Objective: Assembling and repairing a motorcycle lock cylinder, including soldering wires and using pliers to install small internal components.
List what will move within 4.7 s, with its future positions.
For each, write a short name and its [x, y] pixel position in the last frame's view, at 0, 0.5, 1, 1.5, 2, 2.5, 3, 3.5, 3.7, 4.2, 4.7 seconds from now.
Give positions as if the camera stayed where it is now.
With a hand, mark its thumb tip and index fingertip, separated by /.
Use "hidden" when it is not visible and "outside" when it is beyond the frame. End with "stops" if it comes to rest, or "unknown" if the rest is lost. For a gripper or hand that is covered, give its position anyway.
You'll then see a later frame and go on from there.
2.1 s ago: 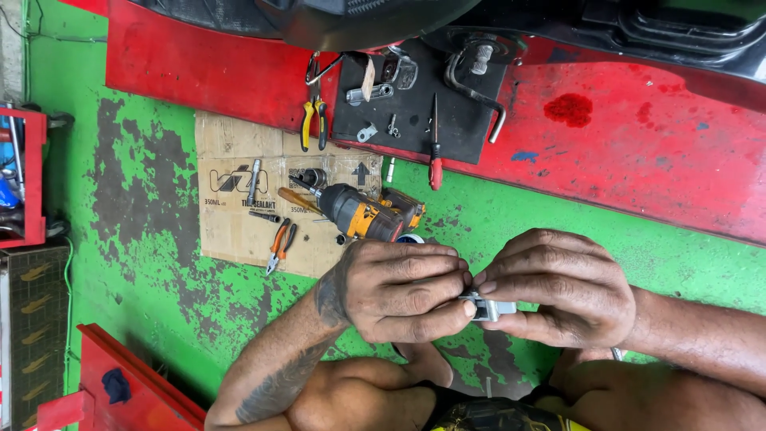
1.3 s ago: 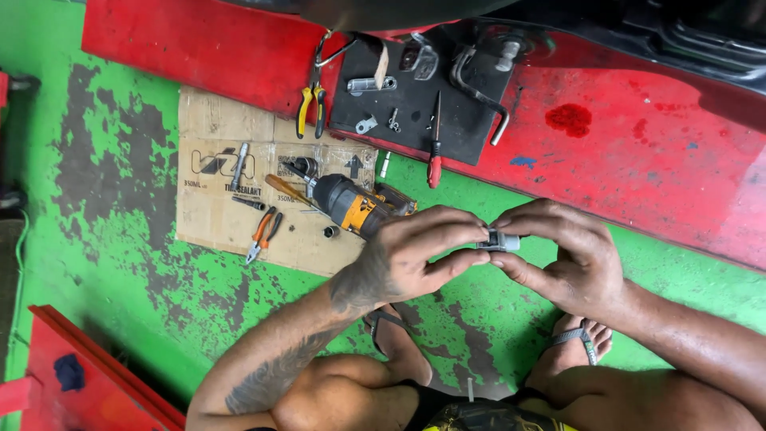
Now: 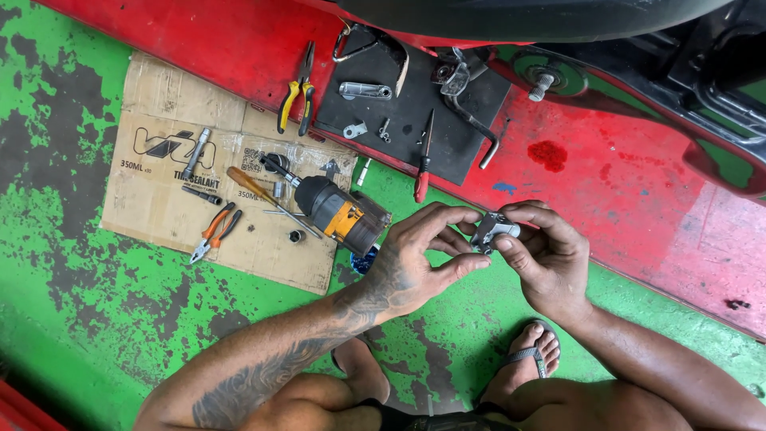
grey metal lock cylinder housing: [493, 231] [515, 238] [521, 237] [520, 234] [522, 235] [527, 240] [541, 244] [546, 252] [554, 251] [561, 247] [569, 237]
bent metal cover plate with hole: [356, 129] [356, 129] [373, 129] [394, 128] [378, 123] [520, 213] [545, 232] [550, 233] [560, 229] [532, 225] [563, 217]
left hand: [486, 260]/[478, 216] [400, 212]/[403, 207] [369, 137]/[373, 115] [378, 144]/[396, 123] [356, 137]/[356, 114] [504, 248]/[490, 220] [537, 272]/[545, 228] [550, 264]/[543, 216] [550, 245]/[555, 211] [527, 228]/[516, 199] [558, 246]/[540, 211]
right hand: [503, 238]/[510, 213] [523, 248]/[529, 221] [532, 250]/[542, 222] [531, 247]/[541, 220] [530, 248]/[539, 223] [532, 257]/[541, 231] [540, 258]/[544, 231] [545, 273]/[550, 246] [548, 266]/[558, 239] [555, 260]/[565, 224] [563, 250]/[576, 215]

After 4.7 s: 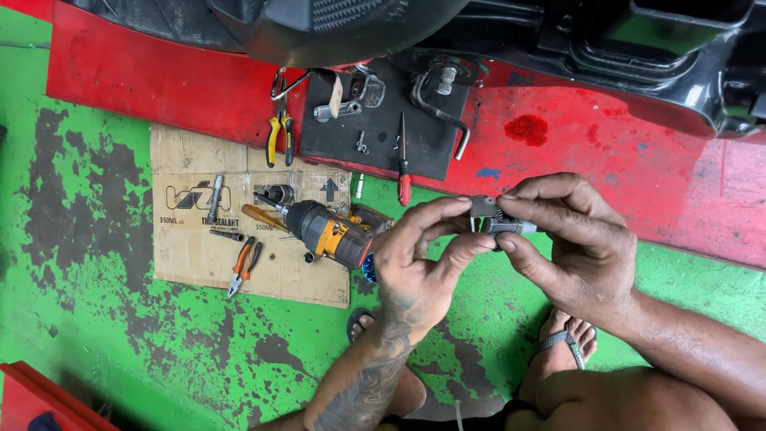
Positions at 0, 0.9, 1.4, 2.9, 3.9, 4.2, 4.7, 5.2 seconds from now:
grey metal lock cylinder housing: [507, 225] [505, 231] [503, 233] [508, 212] [535, 239] [529, 245] [532, 249] [541, 248]
bent metal cover plate with hole: [482, 210] [496, 221] [491, 223] [415, 231] [449, 263] [444, 270] [447, 275] [453, 271]
tiny coil spring: hidden hidden hidden [466, 218] [495, 249] [492, 257] [493, 262] hidden
left hand: [488, 238]/[465, 206] [501, 248]/[479, 219] [495, 242]/[475, 218] [462, 223]/[469, 213] [488, 241]/[496, 246] [483, 249]/[488, 254] [486, 258]/[487, 256] [489, 248]/[493, 254]
right hand: [505, 239]/[508, 202] [510, 251]/[517, 219] [502, 247]/[513, 222] [521, 210]/[493, 185] [500, 248]/[499, 247] [501, 255]/[497, 260] [501, 259]/[499, 265] [499, 254]/[497, 250]

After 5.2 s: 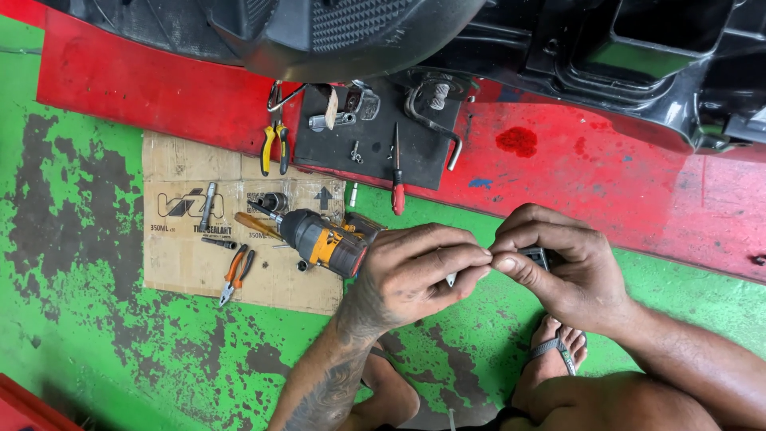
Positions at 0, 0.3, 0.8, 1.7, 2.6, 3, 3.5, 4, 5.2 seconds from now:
grey metal lock cylinder housing: [534, 256] [529, 253] [498, 248] [492, 254] [504, 247] [504, 244] stops
bent metal cover plate with hole: [450, 279] [443, 275] [435, 273] [435, 284] [419, 237] [421, 222] [473, 228] [494, 236] [476, 236]
left hand: [484, 256]/[488, 262] [479, 257]/[482, 258] [473, 262]/[472, 251] [465, 256]/[469, 253] [441, 241]/[452, 224] [451, 212]/[466, 193] [474, 239]/[479, 204] [503, 266]/[473, 237] [480, 269]/[456, 225]
right hand: [493, 262]/[492, 258] [491, 258]/[490, 258] [496, 273]/[482, 232] [484, 268]/[486, 239] [495, 267]/[505, 237] [493, 263]/[502, 234] [496, 260]/[506, 231] [499, 263]/[506, 231] [500, 260]/[508, 238]

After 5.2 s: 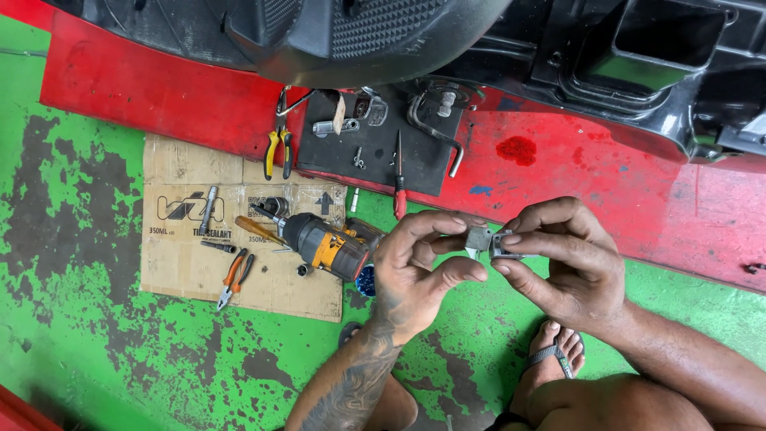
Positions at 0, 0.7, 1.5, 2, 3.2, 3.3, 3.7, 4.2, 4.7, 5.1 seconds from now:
grey metal lock cylinder housing: [506, 245] [520, 249] [517, 239] [520, 237] [503, 246] [501, 247] [490, 251] [490, 261] [491, 273] [492, 264]
bent metal cover plate with hole: [478, 241] [449, 258] [478, 233] [481, 237] [486, 246] [484, 245] [472, 242] [476, 246] [481, 254] [484, 254]
left hand: [482, 272]/[459, 230] [459, 253]/[456, 249] [473, 252]/[468, 223] [482, 269]/[479, 231] [497, 260]/[472, 235] [496, 262]/[471, 237] [483, 256]/[463, 230] [479, 266]/[467, 233] [483, 274]/[473, 247] [483, 270]/[477, 251]
right hand: [501, 265]/[509, 242] [537, 266]/[528, 227] [528, 264]/[529, 218] [524, 261]/[532, 220] [504, 264]/[497, 235] [502, 266]/[498, 234] [496, 280]/[486, 234] [486, 289]/[490, 241] [483, 300]/[495, 250] [486, 293]/[496, 240]

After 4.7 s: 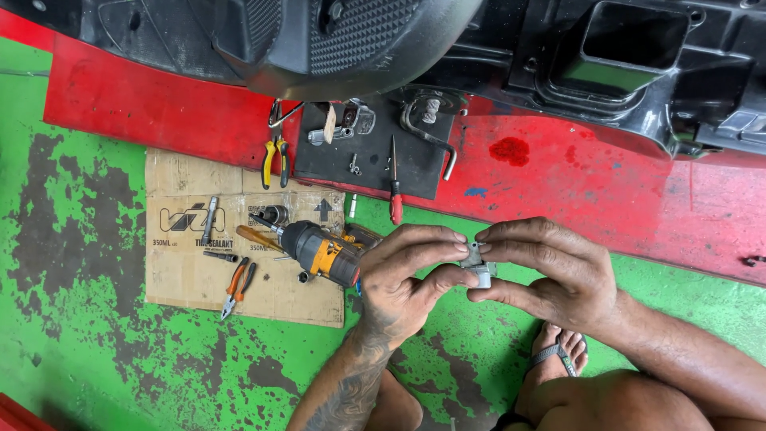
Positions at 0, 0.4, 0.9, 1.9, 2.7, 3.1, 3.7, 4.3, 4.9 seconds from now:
grey metal lock cylinder housing: [481, 273] [483, 264] [482, 275] [483, 304] [499, 251] [489, 253] [489, 248] [499, 263] [524, 247]
bent metal cover plate with hole: [472, 255] [474, 255] [473, 251] [479, 292] [488, 263] [481, 265] [479, 247] [491, 264] [519, 248]
left hand: [473, 274]/[462, 248] [474, 270]/[466, 252] [473, 279]/[470, 259] [479, 311]/[473, 293] [485, 258]/[480, 225] [473, 262]/[474, 233] [469, 255]/[472, 245] [470, 271]/[465, 220] [331, 175]/[338, 167]
right hand: [475, 300]/[484, 250] [479, 293]/[485, 240] [485, 292]/[484, 254] [489, 312]/[481, 309] [514, 263]/[503, 231] [509, 264]/[492, 229] [480, 273]/[485, 229] [481, 279]/[491, 250] [515, 258]/[524, 230]

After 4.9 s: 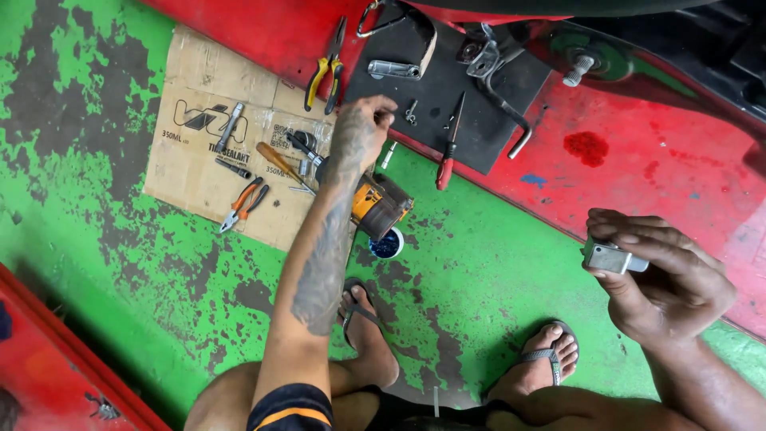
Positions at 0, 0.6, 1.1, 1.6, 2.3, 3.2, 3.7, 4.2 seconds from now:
grey metal lock cylinder housing: [612, 257] [611, 249] [588, 248] [574, 255] [563, 248] [602, 214] [632, 212] [682, 208]
bent metal cover plate with hole: [604, 257] [604, 249] [580, 246] [566, 252] [556, 247] hidden hidden hidden
tiny screw: [451, 117] hidden hidden [577, 242] hidden hidden hidden hidden
left hand: [387, 117]/[397, 109] [458, 120]/[452, 112] [579, 233]/[587, 222] [557, 246]/[567, 239] [554, 242]/[558, 230] [559, 201]/[567, 188] [579, 193]/[578, 210] [621, 201]/[608, 192]
right hand: [596, 266]/[618, 240] [592, 257]/[615, 231] [570, 255]/[593, 227] [562, 262]/[573, 237] [546, 264]/[558, 231] [594, 218]/[603, 229] unknown

